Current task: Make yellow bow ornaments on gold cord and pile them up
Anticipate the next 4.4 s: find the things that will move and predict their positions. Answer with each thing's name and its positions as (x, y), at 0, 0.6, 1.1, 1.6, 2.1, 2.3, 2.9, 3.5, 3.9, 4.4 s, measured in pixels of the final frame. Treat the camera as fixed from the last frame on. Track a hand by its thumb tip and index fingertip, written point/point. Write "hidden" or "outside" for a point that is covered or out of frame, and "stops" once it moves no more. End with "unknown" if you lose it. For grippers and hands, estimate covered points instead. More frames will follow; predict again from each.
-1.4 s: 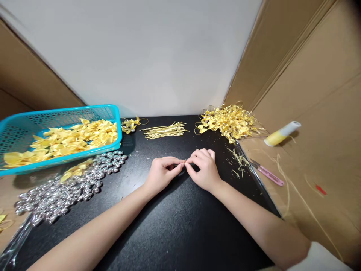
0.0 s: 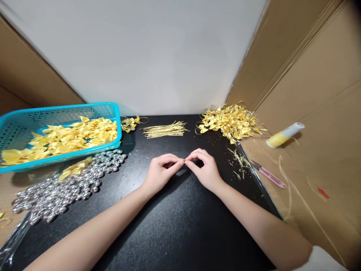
right hand: (186, 161)/(186, 163) (186, 160)/(186, 164) (188, 160)/(185, 162) (187, 164)/(181, 161) (187, 164)/(177, 158) (186, 165)/(177, 159) (187, 162)/(190, 158) (188, 164)/(184, 164) (188, 163)/(181, 161) (186, 165)/(179, 160)

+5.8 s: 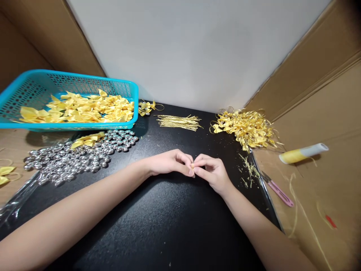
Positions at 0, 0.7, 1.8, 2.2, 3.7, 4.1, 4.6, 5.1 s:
gold cord with needle: (192, 165) (193, 165) (186, 184) (185, 183) (196, 161) stops
left hand: (196, 176)/(193, 177) (194, 178)/(194, 177) (186, 198)/(187, 195) (187, 195)/(187, 193) (197, 161)/(192, 165) stops
right hand: (193, 169)/(190, 169) (193, 170)/(192, 169) (184, 188)/(186, 186) (183, 187)/(189, 186) (196, 163)/(200, 167) (196, 164)/(199, 166) (197, 164)/(201, 160) (199, 161)/(202, 156)

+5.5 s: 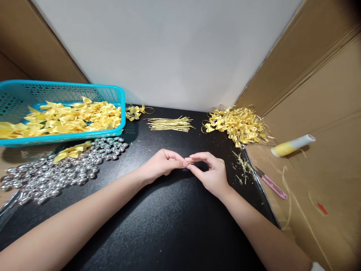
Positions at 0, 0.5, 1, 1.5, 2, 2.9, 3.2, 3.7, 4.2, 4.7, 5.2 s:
gold cord with needle: (188, 163) (189, 162) (189, 162) (189, 162) (190, 162) (192, 160) (192, 164) (183, 173) (184, 175) stops
pink thread snips: (271, 184) (271, 184) (271, 184) (271, 184) (271, 184) (271, 184) (271, 184) (271, 184) (265, 176) (270, 180) (269, 177)
left hand: (188, 164)/(185, 168) (187, 164)/(185, 167) (187, 164)/(183, 167) (187, 164)/(184, 167) (187, 165)/(184, 168) (189, 165)/(184, 169) (191, 171)/(195, 161) (198, 164)/(196, 167) (200, 166)/(196, 170) (200, 169)/(196, 172) (199, 170)/(196, 174)
right hand: (187, 166)/(190, 159) (191, 162)/(195, 159) (191, 166)/(196, 161) (193, 164)/(196, 163) (196, 163)/(199, 163) (202, 158)/(205, 161) (201, 156)/(203, 159) (203, 157)/(200, 161) (259, 175)/(263, 172) (266, 180)/(269, 183) (262, 181)/(263, 185)

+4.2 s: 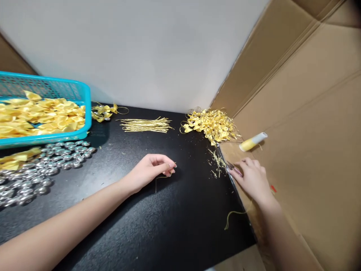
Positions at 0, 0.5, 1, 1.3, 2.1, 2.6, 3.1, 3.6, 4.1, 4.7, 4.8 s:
gold cord with needle: (162, 177) (163, 178) (163, 179) (166, 180) (166, 181) (163, 175) (159, 170) (157, 155) (162, 182) (170, 226) (170, 226)
pink thread snips: (235, 169) (239, 172) (237, 169) (188, 179) (198, 171) (239, 169) (240, 174) stops
left hand: (178, 166)/(175, 170) (177, 168)/(175, 172) (177, 170)/(175, 174) (176, 172)/(175, 176) (176, 173)/(175, 177) (175, 173)/(175, 175) (161, 155)/(160, 158) (156, 143)/(156, 148) (148, 215)/(157, 216) (97, 232)/(91, 192) (98, 233)/(92, 190)
right hand: (231, 169)/(234, 166) (236, 172)/(239, 175) (231, 173)/(233, 177) (191, 179)/(188, 186) (200, 170)/(197, 176) (236, 168)/(240, 168) (171, 181)/(178, 159) (186, 194)/(190, 172) (144, 195)/(135, 200) (177, 185)/(175, 186) (179, 192)/(179, 193)

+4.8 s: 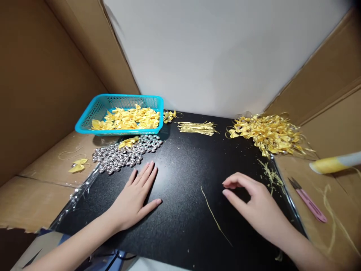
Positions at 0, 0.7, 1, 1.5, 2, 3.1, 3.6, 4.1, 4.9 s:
gold cord with needle: (214, 217) (214, 214) (212, 212) (211, 211) (211, 209) (208, 206) (210, 208) (211, 208) (219, 210)
left hand: (161, 198)/(160, 168) (185, 173)/(177, 149) (204, 164)/(194, 143) (202, 155)/(196, 137) (238, 170)/(222, 147) (235, 173)/(234, 148) (233, 195)/(238, 162) (296, 187)/(303, 172) (227, 217)/(227, 216)
right hand: (224, 190)/(223, 191) (225, 231)/(225, 238) (224, 226)/(224, 239) (226, 225)/(224, 239) (224, 226)/(221, 236) (219, 228)/(219, 234) (218, 235)/(221, 233) (227, 235)/(230, 232) (235, 208)/(230, 214)

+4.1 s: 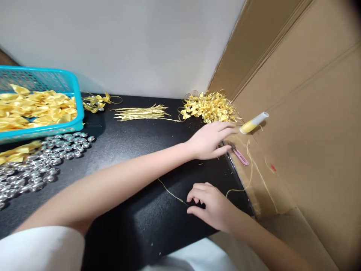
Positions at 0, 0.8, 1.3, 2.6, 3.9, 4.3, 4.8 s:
gold cord with needle: (171, 193) (178, 193) (155, 163) (183, 130) (147, 141) (155, 135) (160, 130)
yellow ribbon bow: hidden hidden hidden outside (140, 134) (139, 128) (138, 122)
left hand: (229, 150)/(233, 138) (183, 197)/(183, 196) (152, 153)/(154, 163) outside (145, 139)/(145, 137) (143, 132)/(141, 132) (140, 123)/(139, 121)
right hand: (188, 210)/(190, 207) (190, 185)/(188, 192) (152, 153)/(154, 155) (185, 101)/(186, 103) (150, 136)/(144, 142) (155, 131)/(151, 137) (158, 127)/(155, 130)

